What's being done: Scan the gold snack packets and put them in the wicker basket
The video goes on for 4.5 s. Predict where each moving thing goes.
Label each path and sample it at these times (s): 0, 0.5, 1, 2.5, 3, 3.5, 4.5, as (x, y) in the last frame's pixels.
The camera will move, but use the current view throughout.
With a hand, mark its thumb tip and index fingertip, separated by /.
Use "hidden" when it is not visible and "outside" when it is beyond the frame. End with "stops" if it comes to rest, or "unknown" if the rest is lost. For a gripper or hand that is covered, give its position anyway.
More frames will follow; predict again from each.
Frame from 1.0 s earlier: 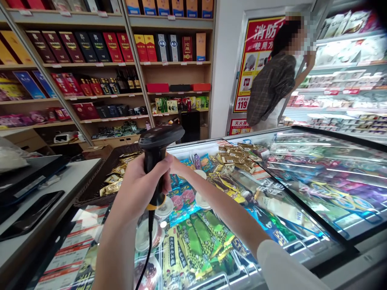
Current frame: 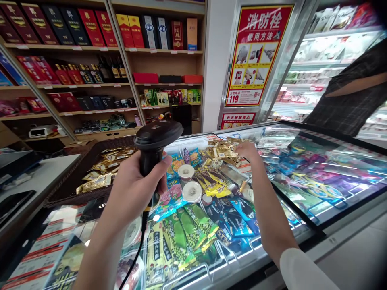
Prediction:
black handheld barcode scanner: (154, 149) (164, 150) (173, 153) (113, 147) (156, 147) (155, 146) (157, 149)
left hand: (173, 160)/(165, 165) (179, 157)/(172, 167) (188, 161)/(180, 170) (136, 147)/(130, 155) (167, 152)/(163, 157) (164, 155)/(162, 154) (170, 154)/(166, 158)

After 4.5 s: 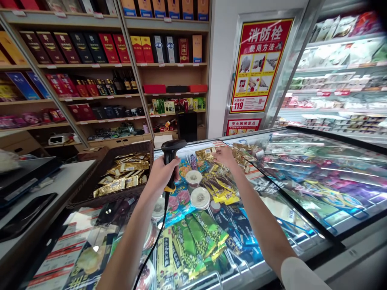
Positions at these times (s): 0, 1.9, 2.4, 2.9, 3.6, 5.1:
black handheld barcode scanner: (171, 155) (166, 153) (164, 150) (188, 157) (187, 158) (169, 151)
gold snack packet: hidden hidden hidden (212, 153) (207, 147) hidden
left hand: (182, 160)/(178, 163) (179, 159)/(175, 165) (181, 157)/(175, 160) (198, 163)/(193, 170) (198, 165)/(193, 171) (183, 158)/(177, 164)
right hand: (212, 154)/(214, 158) (198, 165)/(197, 167) unknown

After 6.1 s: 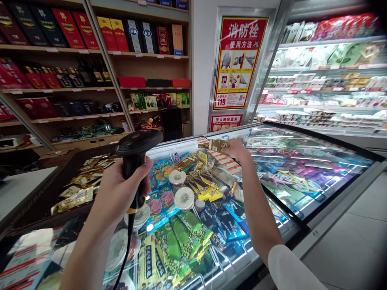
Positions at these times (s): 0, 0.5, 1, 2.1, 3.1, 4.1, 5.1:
black handheld barcode scanner: (135, 157) (147, 158) (155, 163) (140, 164) (131, 157) (136, 158) (122, 160)
gold snack packet: hidden hidden hidden hidden (179, 142) (170, 144) hidden
left hand: (153, 164)/(146, 174) (162, 165)/(156, 174) (169, 169)/(163, 183) (155, 179)/(149, 184) (146, 162)/(141, 174) (152, 165)/(147, 175) (146, 170)/(139, 180)

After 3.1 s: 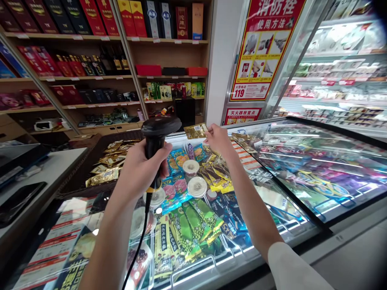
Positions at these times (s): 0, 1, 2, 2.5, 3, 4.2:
black handheld barcode scanner: (158, 139) (162, 141) (152, 140) (169, 143) (171, 144) (172, 145)
gold snack packet: hidden hidden hidden (247, 130) (252, 131) (199, 118)
left hand: (172, 145)/(166, 156) (177, 148)/(170, 158) (175, 152)/(166, 162) (187, 154)/(178, 165) (188, 157)/(177, 165) (189, 155)/(182, 159)
right hand: (203, 134)/(205, 136) (193, 134)/(198, 135) (205, 145)/(205, 143) unknown

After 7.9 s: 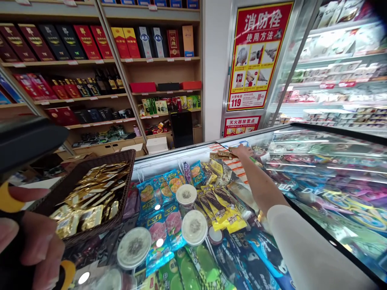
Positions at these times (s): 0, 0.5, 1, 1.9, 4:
black handheld barcode scanner: hidden hidden (27, 229) (80, 220) (39, 245)
gold snack packet: (226, 153) (246, 150) (224, 152) (185, 149) hidden
right hand: (231, 149)/(240, 147) (242, 147)/(245, 152) (221, 148)/(223, 152) (193, 152)/(197, 155) (228, 164)/(238, 163)

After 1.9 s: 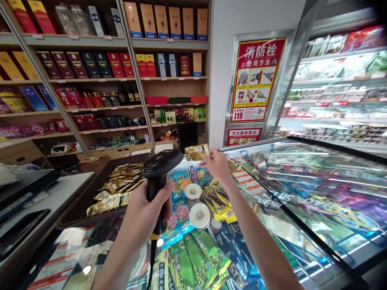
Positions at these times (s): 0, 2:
left hand: (174, 183)/(166, 197) (176, 184)/(170, 187)
right hand: (203, 154)/(205, 157) (228, 168)/(237, 168)

